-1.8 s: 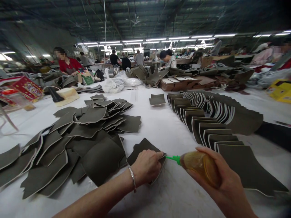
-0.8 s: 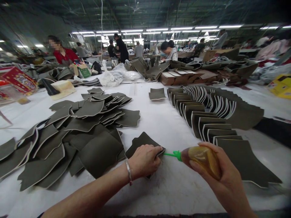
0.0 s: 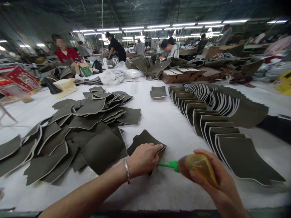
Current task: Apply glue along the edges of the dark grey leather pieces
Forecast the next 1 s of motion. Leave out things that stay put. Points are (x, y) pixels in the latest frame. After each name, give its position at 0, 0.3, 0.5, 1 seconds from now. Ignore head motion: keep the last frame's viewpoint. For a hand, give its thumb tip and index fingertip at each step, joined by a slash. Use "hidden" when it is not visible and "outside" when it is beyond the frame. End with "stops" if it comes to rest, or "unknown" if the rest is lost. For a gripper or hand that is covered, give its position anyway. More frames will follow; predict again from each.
glue bottle with green nozzle: (196, 168) (193, 175) (195, 173) (197, 175)
right hand: (194, 165)/(197, 153) (193, 170)/(195, 157) (193, 172)/(195, 159) (194, 176)/(197, 162)

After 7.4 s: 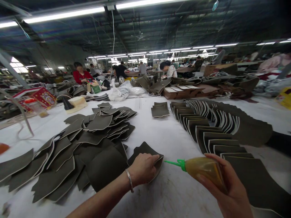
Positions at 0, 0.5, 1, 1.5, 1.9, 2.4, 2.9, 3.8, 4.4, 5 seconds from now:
glue bottle with green nozzle: (203, 171) (188, 168) (190, 171) (192, 166) (191, 170) (187, 186) (186, 189) (191, 179) (197, 171) (196, 172)
right hand: (197, 172)/(204, 156) (180, 171)/(187, 156) (184, 169)/(190, 157) (187, 167)/(194, 156) (187, 171)/(192, 161) (186, 179)/(190, 168) (185, 185)/(188, 172) (188, 180)/(192, 167) (191, 173)/(197, 160) (191, 174)/(197, 161)

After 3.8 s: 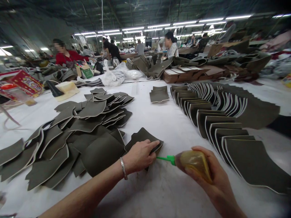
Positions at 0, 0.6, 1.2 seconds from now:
glue bottle with green nozzle: (192, 163) (198, 155) (198, 156)
right hand: (189, 165)/(193, 152) (192, 158)/(199, 145) (192, 159)/(200, 146)

